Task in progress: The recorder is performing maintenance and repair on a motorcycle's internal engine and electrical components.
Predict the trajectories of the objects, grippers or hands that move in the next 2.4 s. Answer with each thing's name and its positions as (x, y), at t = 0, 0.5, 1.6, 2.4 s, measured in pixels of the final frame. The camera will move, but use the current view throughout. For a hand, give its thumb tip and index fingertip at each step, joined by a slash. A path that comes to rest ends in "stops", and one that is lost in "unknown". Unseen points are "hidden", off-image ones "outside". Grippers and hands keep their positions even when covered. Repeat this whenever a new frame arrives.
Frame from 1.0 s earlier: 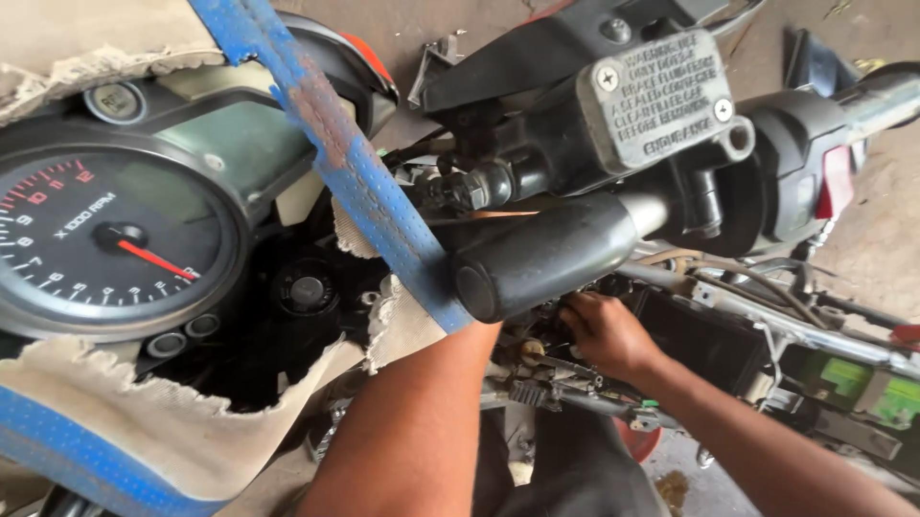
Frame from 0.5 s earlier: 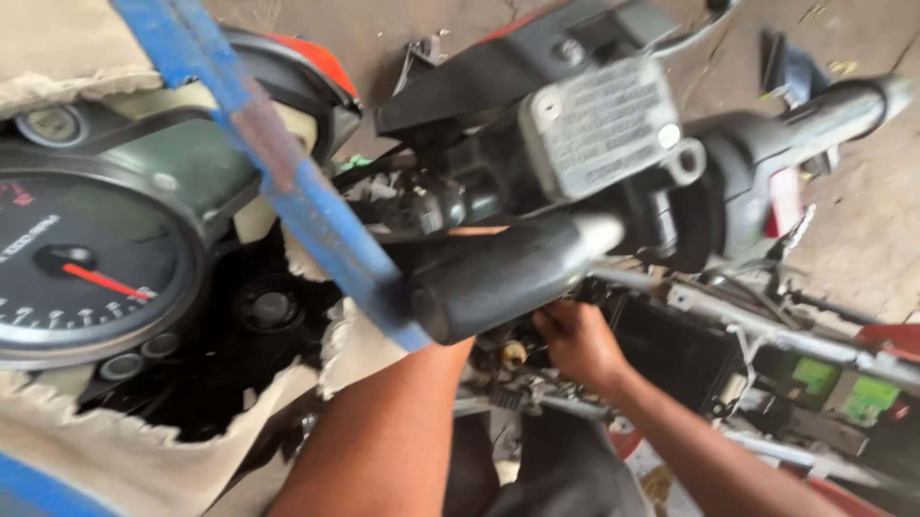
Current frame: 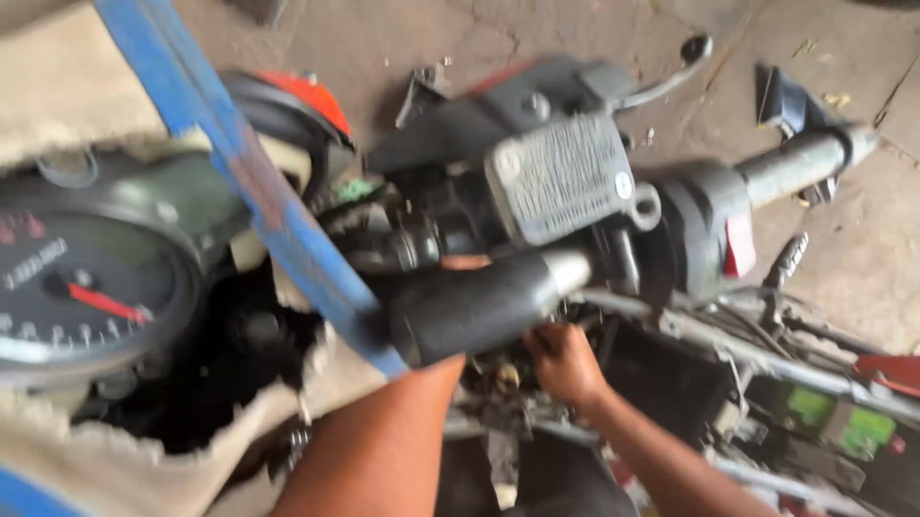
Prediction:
left hand: (471, 323)/(459, 321) (470, 327)/(458, 326) (489, 274)/(471, 277) (505, 239)/(486, 240)
right hand: (524, 329)/(524, 330) (540, 338)/(543, 334) (529, 341)/(525, 339) (516, 332)/(527, 340)

